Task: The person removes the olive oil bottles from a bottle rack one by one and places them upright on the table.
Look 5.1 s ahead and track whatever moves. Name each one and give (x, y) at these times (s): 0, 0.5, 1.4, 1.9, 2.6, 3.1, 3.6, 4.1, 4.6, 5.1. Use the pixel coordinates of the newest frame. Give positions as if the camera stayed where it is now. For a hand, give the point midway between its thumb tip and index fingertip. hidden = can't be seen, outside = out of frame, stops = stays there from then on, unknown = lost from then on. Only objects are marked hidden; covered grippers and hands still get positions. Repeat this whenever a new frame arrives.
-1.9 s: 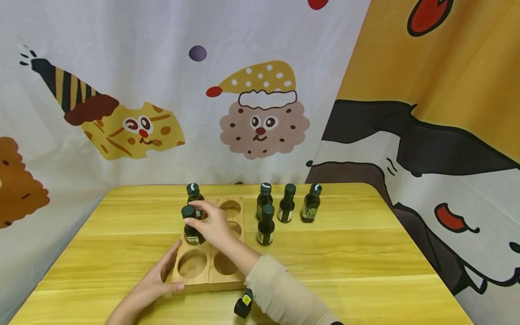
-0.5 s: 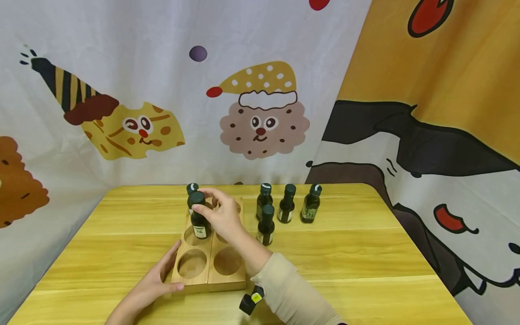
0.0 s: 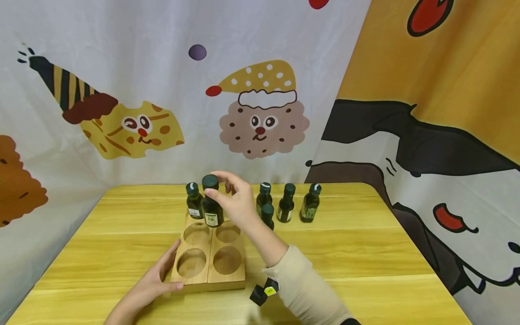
dark green olive oil bottle: (212, 203) (240, 192) (292, 193) (297, 200) (294, 218) (291, 224) stops
right hand: (208, 184) (240, 170) (299, 167) (303, 182) (299, 202) (296, 209) (297, 208) (292, 197) (252, 193) (213, 187)

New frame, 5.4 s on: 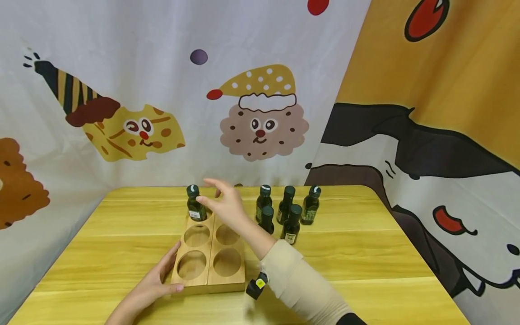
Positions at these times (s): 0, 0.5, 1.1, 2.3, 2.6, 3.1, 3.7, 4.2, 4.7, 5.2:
dark green olive oil bottle with white-marked cap: (196, 204) (196, 204) (196, 204) (213, 186) (228, 183) (266, 182) (304, 183) (323, 191) (325, 203) (321, 214)
right hand: (199, 189) (194, 187) (190, 189) (210, 165) (227, 161) (268, 158) (311, 161) (335, 171) (333, 184) (329, 197)

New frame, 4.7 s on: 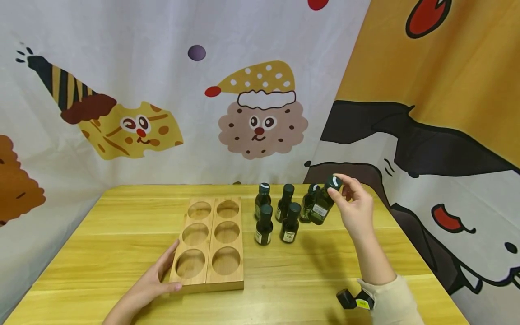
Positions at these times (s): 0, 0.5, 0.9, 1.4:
dark green olive oil bottle with white-marked cap: (324, 201) (320, 212) (317, 219) (315, 223)
right hand: (333, 182) (328, 195) (324, 202) (321, 207)

